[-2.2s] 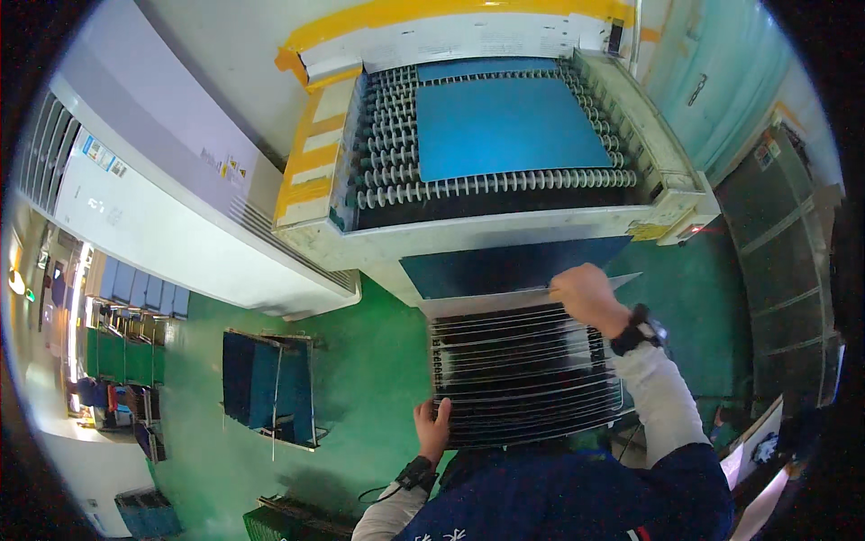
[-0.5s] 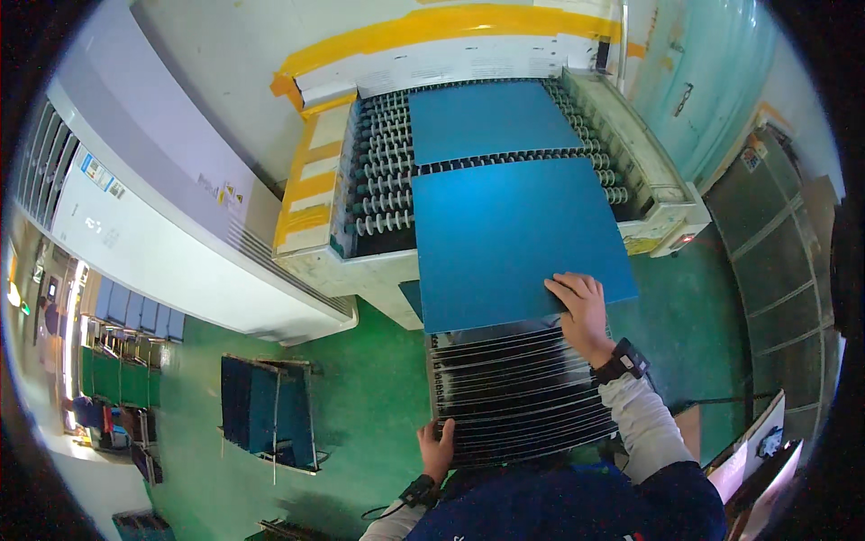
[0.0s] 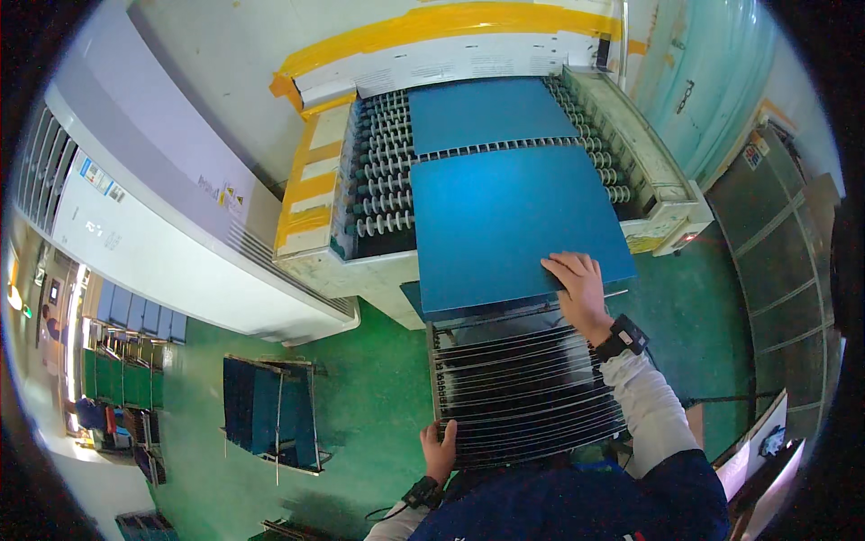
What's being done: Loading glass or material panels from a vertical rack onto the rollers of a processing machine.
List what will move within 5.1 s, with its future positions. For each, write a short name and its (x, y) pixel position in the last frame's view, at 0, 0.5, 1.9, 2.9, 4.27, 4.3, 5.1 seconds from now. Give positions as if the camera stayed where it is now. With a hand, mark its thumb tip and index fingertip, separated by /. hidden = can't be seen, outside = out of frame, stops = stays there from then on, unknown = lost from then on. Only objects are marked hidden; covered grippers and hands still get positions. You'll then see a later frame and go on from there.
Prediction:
blue rectangular panel: (518, 226) (517, 212) (480, 137) stops
blue rectangular panel: hidden hidden (498, 336) (486, 332) (528, 260) (527, 260) (517, 234)
left hand: (454, 425)/(440, 423) (453, 425)/(442, 423) (453, 425)/(439, 423) (460, 416)/(446, 412) (445, 421)/(430, 418) (441, 421)/(427, 417) outside
right hand: (567, 287)/(550, 262) (564, 269)/(546, 246) (522, 334)/(529, 323) (545, 320)/(553, 315) (582, 326)/(565, 304) (581, 324)/(564, 302) (574, 299)/(555, 275)

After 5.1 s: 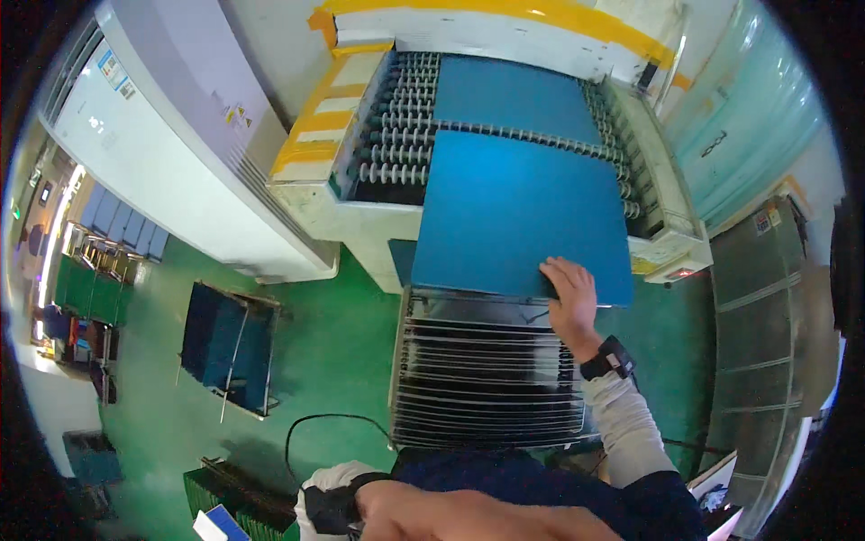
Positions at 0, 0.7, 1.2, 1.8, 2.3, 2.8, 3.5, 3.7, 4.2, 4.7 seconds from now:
blue rectangular panel: (524, 212) (518, 194) (518, 184) (525, 87) stops
blue rectangular panel: hidden hidden hidden (490, 325) (490, 325) (482, 325) (593, 362) (611, 314) (537, 248) (538, 233)
left hand: outside (419, 539)/outside outside (564, 477)/(585, 455) (547, 492)/(569, 477) (414, 382)/(414, 370) (308, 387)/(413, 364) (367, 390)/(401, 350) (424, 315)/(435, 304) (422, 296)/(433, 286)
right hand: (560, 297)/(548, 267) (554, 269)/(545, 240) (553, 247)/(544, 220) (535, 271)/(535, 252) (499, 332)/(509, 326) (511, 328)/(513, 329) (621, 404)/(622, 382) (616, 397)/(616, 374) (544, 373)/(542, 359) (517, 364)/(527, 344)

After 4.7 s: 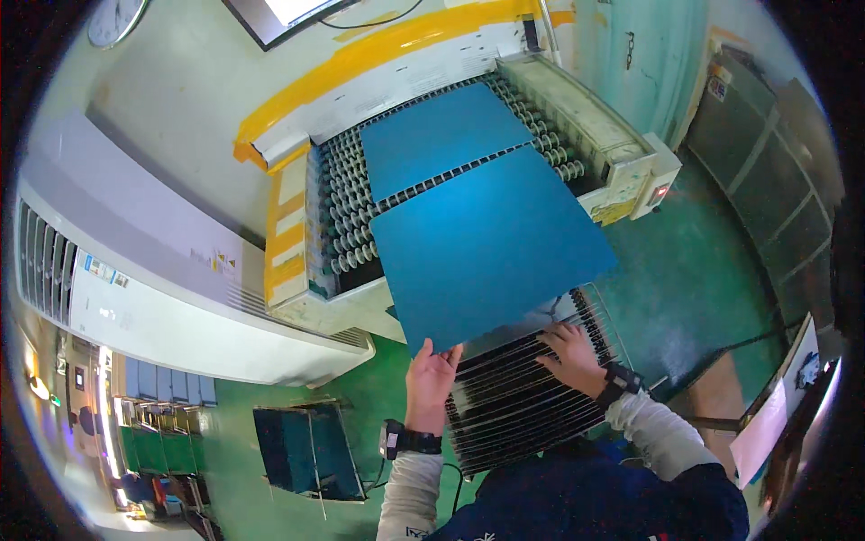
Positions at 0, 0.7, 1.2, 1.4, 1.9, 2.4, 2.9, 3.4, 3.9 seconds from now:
blue rectangular panel: (489, 246) (481, 226) (475, 216) (476, 215) (468, 204) (477, 171) stops
blue rectangular panel: (514, 348) (514, 348) (514, 348) (514, 348) (514, 348) (521, 340) (530, 334) (591, 316) (713, 257)
left hand: (427, 342)/(433, 330) (411, 316)/(418, 305) (403, 303)/(411, 294) (404, 295)/(411, 287) (406, 297)/(417, 289) (429, 423)/(413, 417) (473, 425)/(435, 420) (469, 422)/(430, 419) (534, 415)/(497, 358)
right hand: (542, 360)/(543, 338) (520, 342)/(532, 335) (520, 342)/(532, 338) (519, 345)/(531, 337) (515, 343)/(529, 336) (529, 336)/(536, 329) (540, 327)/(541, 325) (560, 324)/(558, 321) (647, 307)/(645, 288)

